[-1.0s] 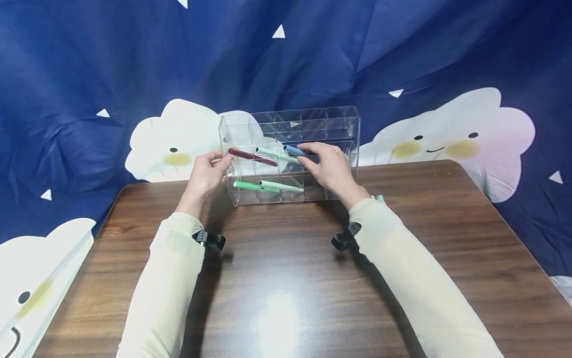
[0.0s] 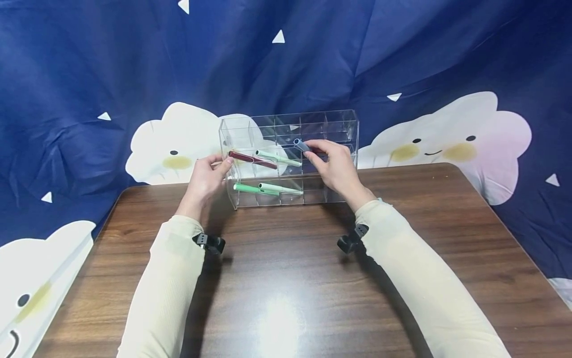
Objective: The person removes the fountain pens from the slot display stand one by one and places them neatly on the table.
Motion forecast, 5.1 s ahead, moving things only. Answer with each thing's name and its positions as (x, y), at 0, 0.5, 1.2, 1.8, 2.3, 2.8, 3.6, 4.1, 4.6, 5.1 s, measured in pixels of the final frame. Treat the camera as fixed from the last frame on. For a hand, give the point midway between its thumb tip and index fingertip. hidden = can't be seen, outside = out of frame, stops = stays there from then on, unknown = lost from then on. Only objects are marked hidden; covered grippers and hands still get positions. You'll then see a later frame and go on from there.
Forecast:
light blue fountain pen: (307, 151) (310, 149) (316, 143) (323, 146) (331, 155) (347, 166) (361, 180) (374, 184) (383, 188) (392, 198)
right hand: (311, 148) (313, 145) (318, 137) (327, 143) (335, 154) (350, 161) (363, 172) (375, 175) (383, 180) (393, 189)

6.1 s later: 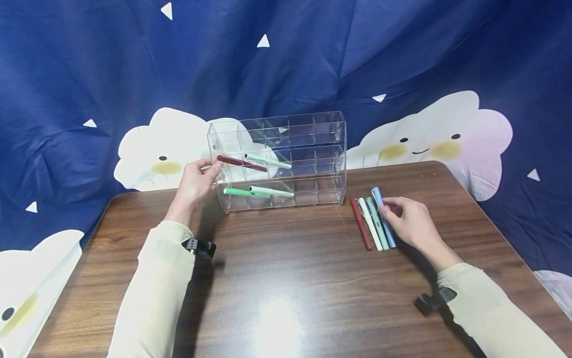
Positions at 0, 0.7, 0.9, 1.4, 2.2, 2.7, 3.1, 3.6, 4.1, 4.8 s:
right hand: (388, 203) (389, 208) (390, 210) (393, 206) (376, 190) (361, 183) (341, 184) (319, 186) (295, 187) (275, 188)

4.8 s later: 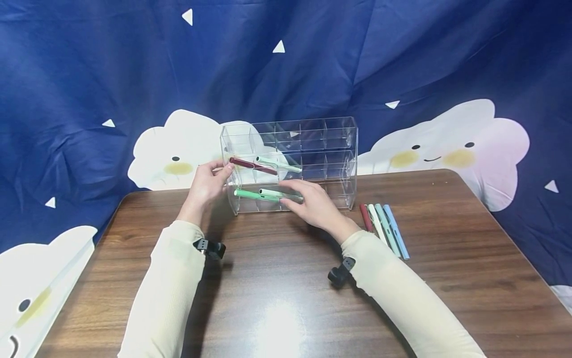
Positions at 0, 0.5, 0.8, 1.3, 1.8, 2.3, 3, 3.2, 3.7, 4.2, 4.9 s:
pale mint fountain pen: (281, 195) (281, 195) (280, 195) (281, 196) (284, 194) (285, 192) (299, 183) (303, 183) (318, 183) (341, 189) (363, 197)
right hand: (285, 191) (279, 192) (278, 194) (278, 194) (281, 192) (284, 187) (298, 179) (305, 181) (320, 181) (343, 183) (367, 188)

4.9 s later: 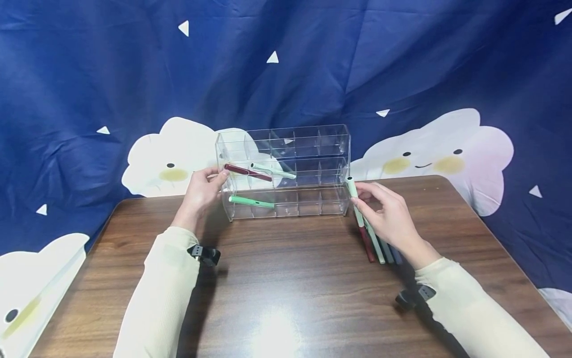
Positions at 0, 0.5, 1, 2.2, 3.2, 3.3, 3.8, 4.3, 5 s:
pale mint fountain pen: (356, 202) (374, 204) (392, 213) (403, 239) (397, 238) stops
right hand: (360, 193) (378, 196) (395, 201) (405, 223) (401, 219) (403, 219) (398, 207) (388, 195) (362, 179)

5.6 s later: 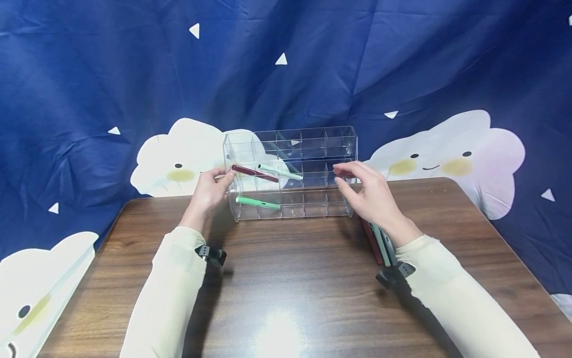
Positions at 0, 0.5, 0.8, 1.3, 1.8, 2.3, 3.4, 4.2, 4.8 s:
pale mint fountain pen: (281, 172) (281, 172) (281, 172) (281, 172) (281, 172) (281, 172) (279, 172) (288, 164) (293, 154)
right hand: (343, 173) (326, 169) (316, 168) (307, 168) (294, 166) (286, 168) (281, 170) (289, 160) (296, 150)

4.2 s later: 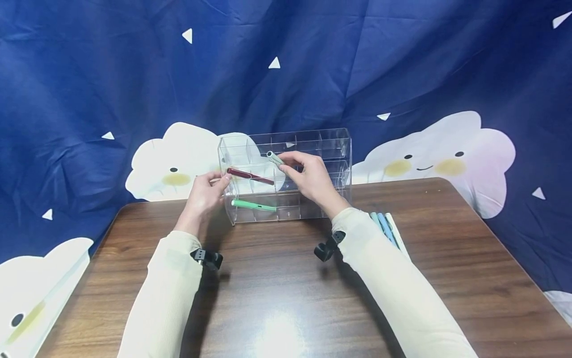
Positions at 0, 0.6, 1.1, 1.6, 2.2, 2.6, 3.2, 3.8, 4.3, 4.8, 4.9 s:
pale mint fountain pen: (283, 166) (287, 157) (300, 152) (314, 158) (335, 168) (352, 175) (370, 185) (384, 198) (398, 209) (405, 221) (406, 224)
right hand: (284, 163) (290, 152) (303, 150) (317, 155) (338, 164) (355, 169) (372, 177) (387, 189) (400, 198) (408, 210) (408, 213)

